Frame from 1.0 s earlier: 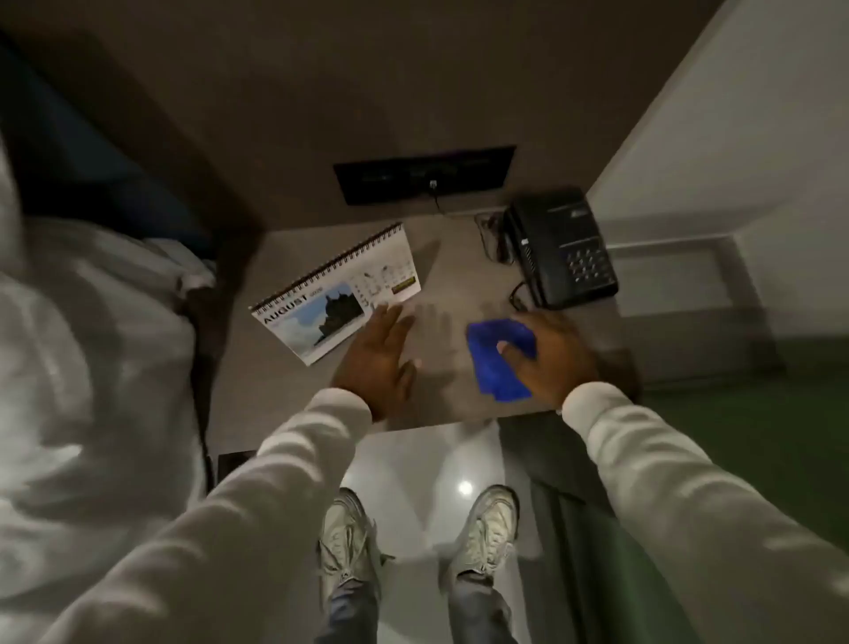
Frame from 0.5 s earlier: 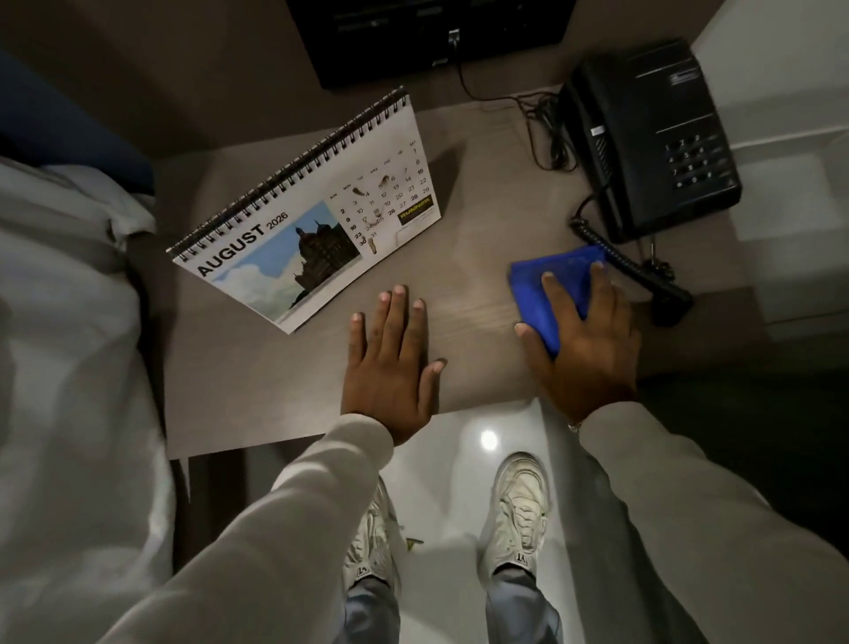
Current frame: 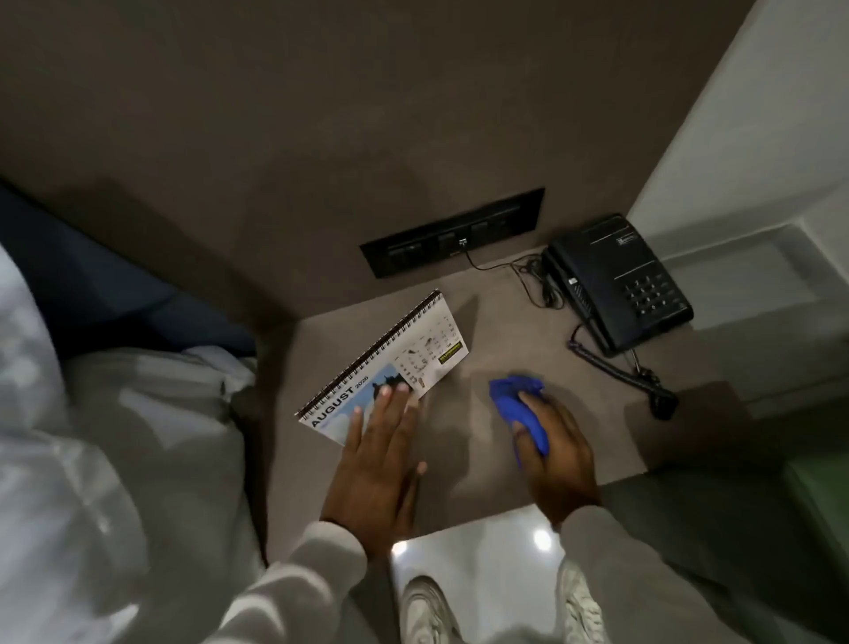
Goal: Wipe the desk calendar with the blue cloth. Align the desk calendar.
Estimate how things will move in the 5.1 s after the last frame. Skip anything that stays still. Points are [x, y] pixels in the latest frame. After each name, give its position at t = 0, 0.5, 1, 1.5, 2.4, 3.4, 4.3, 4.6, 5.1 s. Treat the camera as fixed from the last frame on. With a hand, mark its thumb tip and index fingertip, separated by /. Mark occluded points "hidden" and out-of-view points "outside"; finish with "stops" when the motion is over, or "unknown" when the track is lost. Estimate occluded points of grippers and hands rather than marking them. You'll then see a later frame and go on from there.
blue cloth: [520, 410] [437, 399] [406, 394] [408, 393] [425, 373] [436, 358] [432, 362] [385, 421] [555, 399]
left hand: [422, 464]/[415, 404] [398, 394]/[392, 313] [400, 399]/[400, 315] [401, 402]/[401, 318] [402, 405]/[406, 321] [400, 404]/[399, 320] [399, 407]/[399, 322] [393, 405]/[397, 324] [398, 400]/[405, 325]
right hand: [520, 430]/[524, 398] [437, 407]/[456, 375] [378, 406]/[413, 383] [380, 407]/[413, 385] [402, 384]/[423, 358] [416, 363]/[438, 340] [413, 370]/[433, 348] [365, 433]/[379, 398] [543, 425]/[550, 404]

